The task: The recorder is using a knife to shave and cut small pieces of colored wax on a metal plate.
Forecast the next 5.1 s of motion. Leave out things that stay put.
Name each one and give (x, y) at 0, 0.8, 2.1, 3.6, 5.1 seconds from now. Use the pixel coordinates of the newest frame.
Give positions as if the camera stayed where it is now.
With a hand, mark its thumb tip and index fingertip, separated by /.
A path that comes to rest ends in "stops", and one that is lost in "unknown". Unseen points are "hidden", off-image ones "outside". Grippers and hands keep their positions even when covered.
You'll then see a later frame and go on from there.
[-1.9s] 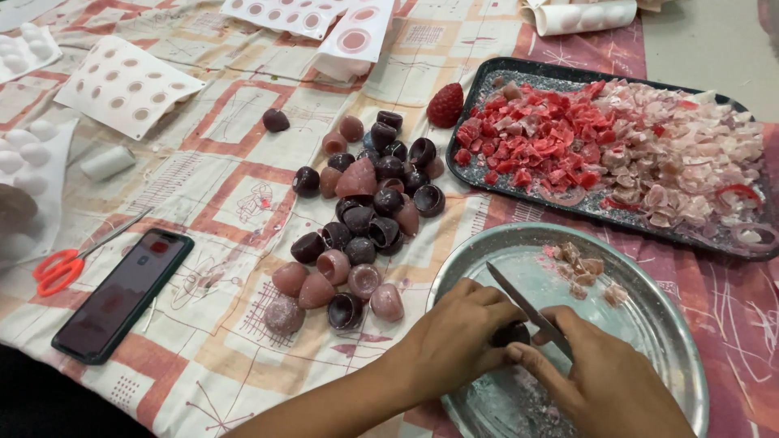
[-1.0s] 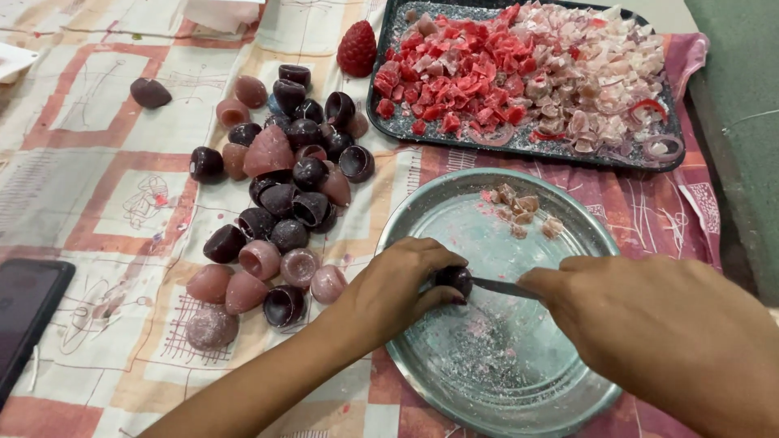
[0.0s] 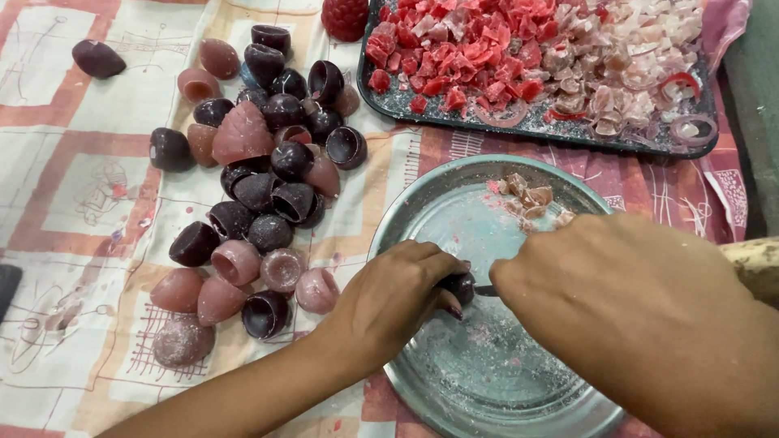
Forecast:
knife with cream handle: (493, 291) (530, 313) (520, 273) (527, 280) (564, 269)
dark purple wax shell: (456, 288) (463, 298) hidden hidden (214, 210)
left hand: (458, 306)/(460, 272) (467, 318)/(468, 285) (296, 187)/(281, 155) (336, 178)/(339, 152) (478, 315)/(480, 284)
right hand: (557, 324)/(548, 294) (565, 355)/(544, 301) (529, 284)/(525, 278) (526, 288)/(525, 269) (566, 286)/(567, 259)

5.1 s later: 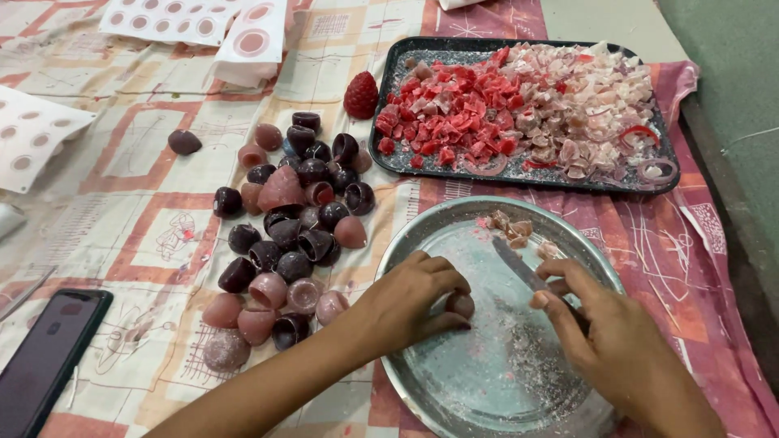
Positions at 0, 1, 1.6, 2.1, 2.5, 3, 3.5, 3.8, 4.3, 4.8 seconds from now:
knife with cream handle: (542, 287) (541, 164) (528, 187) (634, 327) (528, 322) (528, 296) (613, 257) (508, 200) (526, 219) (520, 228)
small dusty pink wax shell: (459, 305) (446, 290) (449, 291) (450, 292) (446, 295) (446, 294) (441, 295) hidden hidden hidden
left hand: (461, 327)/(462, 298) (448, 301)/(449, 280) (451, 304)/(448, 279) (449, 312)/(456, 285) (430, 309)/(463, 286) (445, 322)/(454, 273) (438, 309)/(452, 289) (445, 305)/(451, 275) (443, 303)/(446, 289) (448, 307)/(448, 293)
right hand: (542, 301)/(545, 279) (477, 250)/(481, 248) (456, 260)/(464, 256) (492, 309)/(489, 300) (520, 334)/(525, 315) (530, 311)/(539, 301) (493, 284)/(504, 292) (453, 284)/(455, 274) (448, 287)/(453, 279) (454, 296)/(454, 287)

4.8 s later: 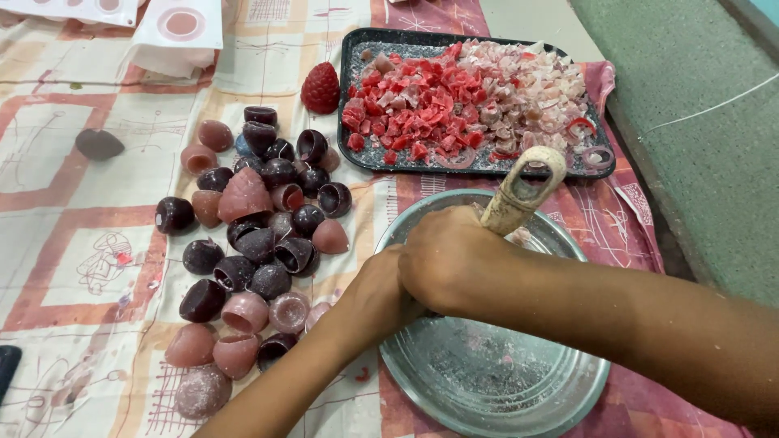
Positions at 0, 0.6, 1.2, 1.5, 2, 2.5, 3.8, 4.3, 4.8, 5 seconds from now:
knife with cream handle: (502, 217) (593, 258) (501, 307) (491, 292) (613, 253) (515, 175) (546, 280) (534, 312) (510, 306) (497, 301)
small dusty pink wax shell: hidden (425, 297) (436, 287) (438, 286) (435, 285) (433, 288) hidden (467, 290) (455, 299) (452, 296)
left hand: (436, 300)/(435, 286) (431, 318)/(439, 281) (445, 304)/(426, 285) (442, 298)/(427, 291) (438, 299)/(432, 292) (431, 292)/(430, 282) (473, 277)/(467, 260) (464, 297)/(458, 284) (459, 306)/(447, 292) (456, 305)/(443, 290)
right hand: (443, 288)/(441, 280) (472, 293)/(458, 296) (501, 311)/(502, 303) (494, 303)/(492, 283) (488, 273)/(484, 277) (471, 266)/(458, 272) (541, 287)/(534, 260) (537, 327)/(522, 296) (520, 317)/(511, 299) (508, 312)/(501, 301)

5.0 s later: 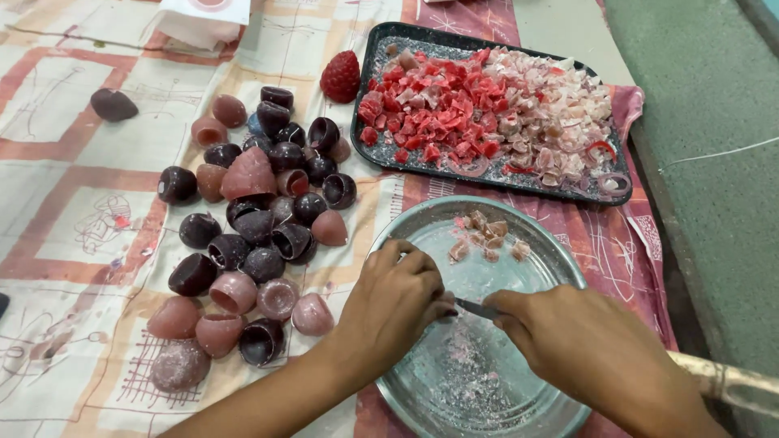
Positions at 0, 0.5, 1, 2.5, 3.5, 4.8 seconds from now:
knife with cream handle: (493, 314) (602, 239) (547, 218) (560, 259) (511, 274) (620, 273)
red strawberry-shaped wax: (340, 77) (340, 77) (340, 77) (340, 77) (340, 77) (473, 290)
left hand: (450, 312)/(438, 295) (444, 305)/(437, 293) (436, 303)/(441, 291) (472, 260)/(485, 203) (418, 184)/(416, 170) (487, 319)/(487, 273)
right hand: (502, 326)/(497, 314) (492, 274)/(487, 276) (453, 277)/(455, 275) (554, 266)/(557, 246) (516, 284)/(516, 264) (609, 264)/(623, 250)

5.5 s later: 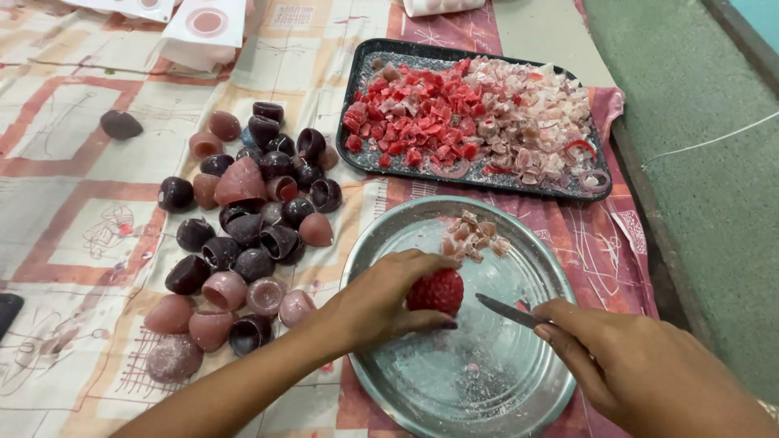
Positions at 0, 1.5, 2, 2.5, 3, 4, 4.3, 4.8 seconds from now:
knife with cream handle: (536, 322) (495, 280) (557, 219) (592, 233) (472, 320) (465, 326) (476, 313) (650, 237)
red strawberry-shaped wax: (437, 292) (447, 278) (428, 282) (455, 288) (449, 283) (444, 285) (447, 275) (467, 301)
left hand: (450, 330)/(460, 265) (456, 312)/(465, 247) (451, 311)/(449, 274) (468, 317)/(473, 282) (449, 326)/(467, 285) (423, 327)/(459, 292) (431, 323)/(464, 285) (477, 341)/(492, 289)
right hand: (550, 344)/(543, 323) (565, 315)/(562, 299) (474, 297)/(487, 286) (494, 285)/(500, 282) (499, 349)/(503, 336) (469, 346)/(479, 339) (479, 332)/(488, 322) (523, 292)/(524, 287)

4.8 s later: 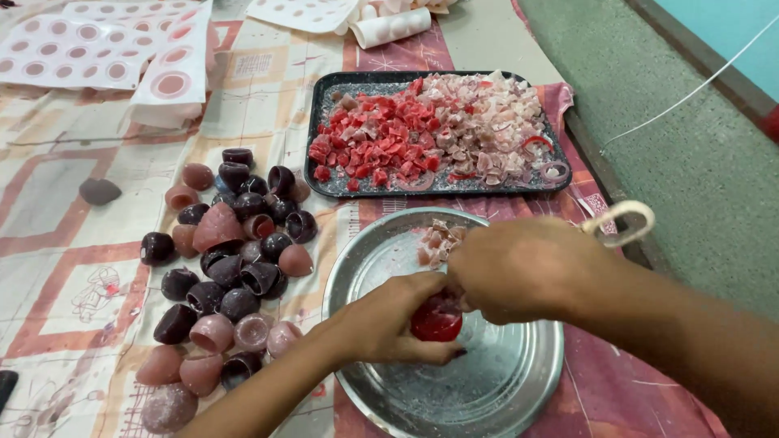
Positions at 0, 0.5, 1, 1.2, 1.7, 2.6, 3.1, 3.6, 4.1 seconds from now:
knife with cream handle: (584, 231) (574, 274) (608, 333) (615, 361) (446, 332) (440, 343) (500, 312) (455, 283) (443, 259)
red strawberry-shaped wax: (436, 319) (423, 320) (419, 318) (418, 317) (418, 319) (406, 300) (402, 303) (402, 295) (415, 293)
left hand: (451, 357)/(460, 303) (436, 346)/(442, 312) (426, 349)/(434, 316) (424, 351)/(434, 316) (422, 351)/(436, 316) (421, 329)/(427, 297) (410, 331)/(406, 269) (393, 305)/(390, 238) (391, 318)/(378, 225)
right hand: (482, 302)/(484, 296) (463, 313)/(476, 314) (478, 332)/(461, 301) (484, 345)/(472, 322) (491, 366)/(477, 344) (450, 357)/(457, 344) (481, 325)/(496, 313) (433, 306)/(421, 275) (448, 266)/(437, 285)

